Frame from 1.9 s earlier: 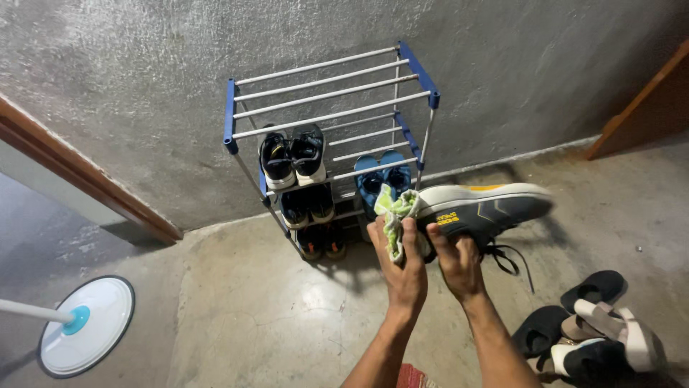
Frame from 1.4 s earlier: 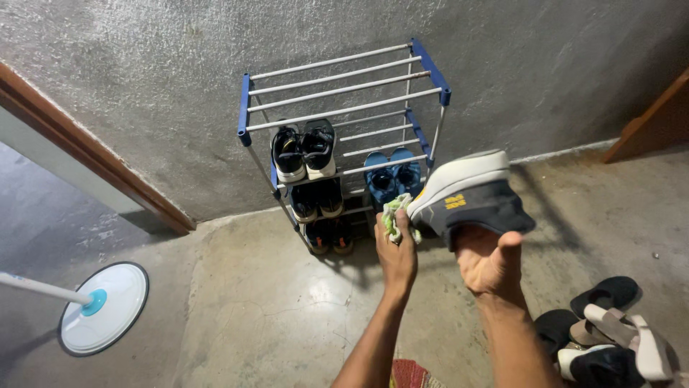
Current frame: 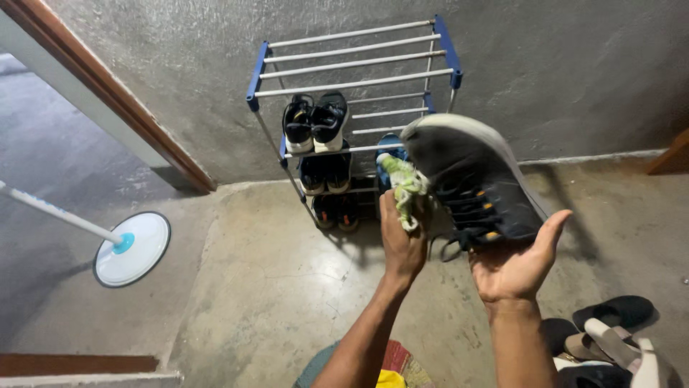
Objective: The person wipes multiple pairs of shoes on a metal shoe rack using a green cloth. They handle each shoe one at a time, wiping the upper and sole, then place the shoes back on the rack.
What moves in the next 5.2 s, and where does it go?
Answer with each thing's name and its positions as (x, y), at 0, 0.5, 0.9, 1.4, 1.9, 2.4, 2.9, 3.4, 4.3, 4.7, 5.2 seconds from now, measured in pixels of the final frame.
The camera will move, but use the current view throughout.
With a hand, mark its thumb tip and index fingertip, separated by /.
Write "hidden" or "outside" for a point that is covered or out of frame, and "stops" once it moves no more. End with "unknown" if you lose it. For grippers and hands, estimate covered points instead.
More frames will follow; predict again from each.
green and white cloth: (404, 185) (392, 222) (419, 202) (408, 205) (298, 225) (254, 215) (283, 175) (301, 131) (302, 134) (340, 159) (386, 189)
grey sneaker with yellow accents: (474, 181) (428, 170) (477, 186) (455, 158) (324, 169) (275, 179) (305, 148) (322, 121) stops
black and blue sneaker with white sole: (329, 121) (329, 121) (329, 121) (329, 121) (329, 121) (329, 121) (356, 126) (364, 123) (410, 114) stops
left hand: (421, 202)/(414, 189) (401, 216)/(413, 213) (429, 210)/(429, 199) (433, 260)/(409, 199) (325, 219)/(289, 189) (277, 213)/(247, 196) (306, 176)/(277, 155) (325, 132)/(305, 126) (323, 136)/(305, 130) (327, 142)/(296, 130) (380, 180)/(364, 175)
right hand: (557, 212)/(492, 185) (461, 204)/(440, 182) (487, 219)/(474, 193) (470, 181)/(446, 168) (322, 183)/(306, 183) (303, 153)/(306, 122) (355, 139)/(356, 129) (371, 139)/(372, 124) (412, 131)/(405, 119) (410, 152)/(419, 123) (485, 235)/(497, 217)

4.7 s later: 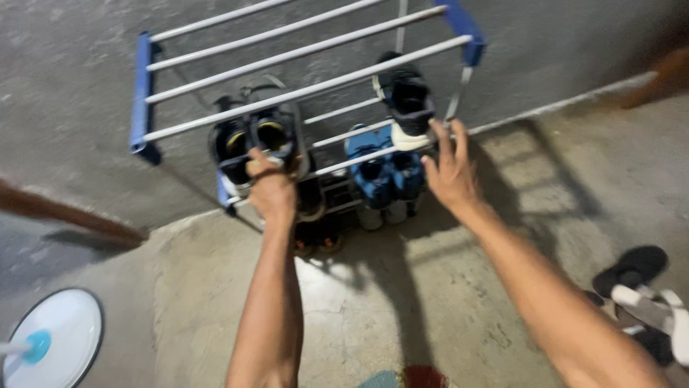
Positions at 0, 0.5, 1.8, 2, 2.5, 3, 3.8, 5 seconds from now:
green and white cloth: (322, 180) (391, 206) (530, 325) (549, 304) (393, 253) (453, 301) (466, 315) (593, 310)
black and blue sneaker with white sole: (642, 363) (642, 363) (594, 321) (543, 278) (428, 248) (397, 251) (538, 240) (512, 260)
left hand: (300, 159)/(252, 151) (383, 198)/(359, 193) (543, 297)/(536, 309) (555, 315)/(553, 293) (439, 278)/(434, 258) (454, 310)/(446, 283) (471, 317)/(434, 278) (558, 338)/(587, 296)
right hand: (424, 159)/(435, 118) (537, 252)/(551, 226) (573, 342)/(569, 335) (542, 332)/(534, 324) (465, 333)/(449, 318) (430, 295)/(427, 261) (588, 262)/(517, 231) (469, 290)/(473, 273)

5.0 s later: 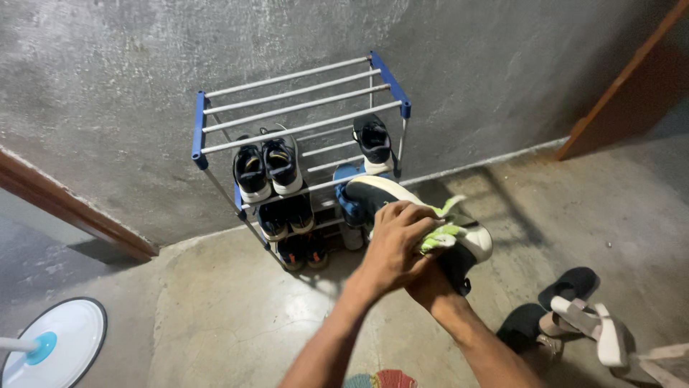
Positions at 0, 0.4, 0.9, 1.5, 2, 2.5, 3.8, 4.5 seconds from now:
green and white cloth: (441, 232) (411, 194) (413, 179) (496, 206) (546, 225) (400, 151) (331, 199) (327, 195)
black and blue sneaker with white sole: (415, 221) (430, 226) (452, 231) (471, 222) (448, 220) (485, 220) (395, 226) (400, 194)
left hand: (428, 251)/(436, 223) (412, 219)/(409, 185) (417, 193)/(405, 168) (475, 218)/(482, 191) (543, 275)/(551, 229) (413, 152)/(398, 145) (343, 203)/(342, 197) (330, 197)/(331, 198)
right hand: (395, 245)/(399, 237) (383, 247)/(383, 234) (420, 260)/(420, 260) (436, 251)/(440, 238) (439, 261)/(462, 223) (458, 243)/(453, 235) (392, 252)/(391, 231) (384, 231)/(368, 215)

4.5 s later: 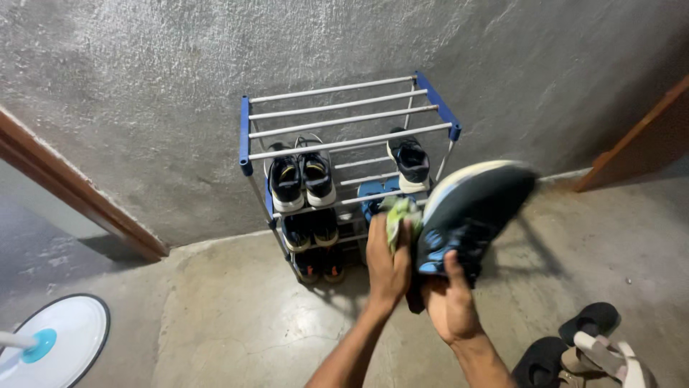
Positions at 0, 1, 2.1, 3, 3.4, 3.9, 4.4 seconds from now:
green and white cloth: (401, 217) (388, 270) (381, 235) (341, 226) (373, 225) (415, 261) (387, 217)
black and blue sneaker with white sole: (468, 221) (429, 250) (426, 264) (380, 230) (422, 190) (479, 188) (466, 223)
left hand: (406, 220)/(402, 220) (405, 274)/(387, 258) (389, 249)/(381, 237) (358, 236)/(349, 230) (389, 235)/(374, 219) (417, 255)/(437, 239) (398, 235)/(395, 215)
right hand: (453, 257)/(429, 238) (437, 269)/(426, 244) (405, 268)/(401, 274) (378, 266)/(375, 260) (421, 229)/(410, 221) (489, 229)/(461, 211) (422, 265)/(428, 253)

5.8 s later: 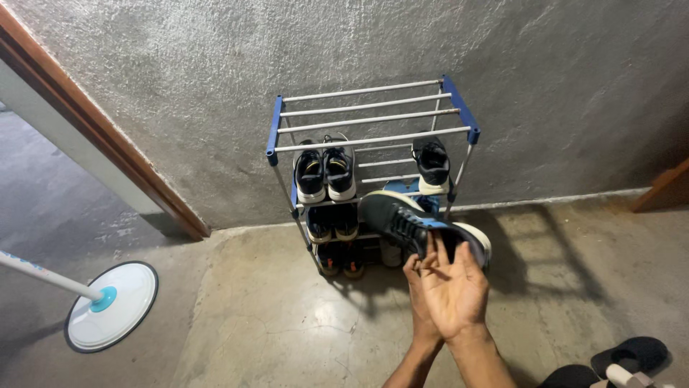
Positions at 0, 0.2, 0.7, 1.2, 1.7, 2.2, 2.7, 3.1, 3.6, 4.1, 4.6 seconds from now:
green and white cloth: hidden hidden (350, 257) (365, 366) outside (392, 313) (397, 259) (387, 276) (381, 318) (381, 236) (397, 205)
black and blue sneaker with white sole: (422, 228) (393, 224) (366, 309) (366, 309) (385, 329) (403, 262) (405, 204) (396, 230) (378, 228) (381, 182) (395, 167)
left hand: (459, 290)/(417, 259) (422, 248)/(410, 230) (355, 250)/(344, 249) (370, 337)/(368, 346) outside (407, 323)/(385, 293) (406, 259)/(398, 250) (389, 268)/(383, 263) (376, 272)/(370, 262) (374, 202)/(371, 211) (391, 173)/(384, 166)
right hand: (468, 246)/(453, 231) (438, 223)/(429, 204) (439, 232)/(420, 223) (414, 339)/(406, 339) (387, 364)/(392, 373) (421, 309)/(424, 303) (419, 243)/(432, 228) (406, 261)/(420, 240) (392, 257)/(404, 245) (425, 234)/(421, 226) (465, 216)/(459, 211)

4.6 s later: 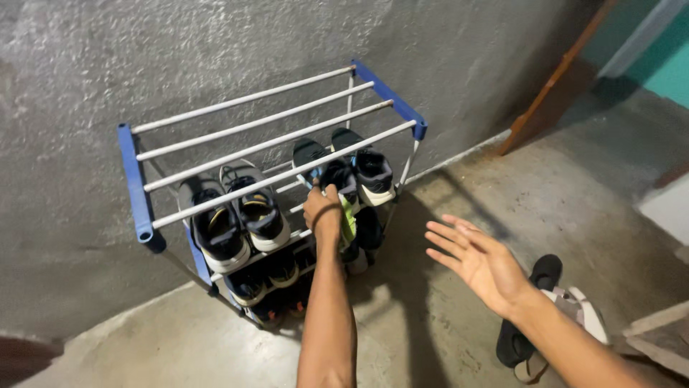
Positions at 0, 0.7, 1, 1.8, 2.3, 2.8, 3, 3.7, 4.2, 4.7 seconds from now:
green and white cloth: (347, 221) (454, 261) (493, 310) (433, 376) (512, 354) (440, 314) (360, 252) (397, 237) (434, 244) (448, 256)
black slip-on shoe: (512, 343) (512, 343) (512, 343) (509, 344) (449, 313) (430, 266) (402, 303) (427, 290) (465, 282) (481, 235)
left hand: (329, 185)/(315, 177) (443, 253)/(443, 241) (475, 297)/(473, 290) (418, 353)/(426, 354) (505, 380)/(516, 348) (434, 354)/(438, 323) (361, 280)/(351, 246) (432, 279)/(438, 256) (452, 284)/(442, 251) (463, 283)/(439, 263)
right hand: (463, 226)/(443, 217) (507, 280)/(488, 272) (505, 329)/(482, 319) (491, 369)/(501, 364) (473, 370)/(466, 356) (433, 338)/(423, 317) (412, 378)/(430, 369) (449, 346)/(436, 334) (482, 336)/(490, 337) (507, 339)/(514, 329)

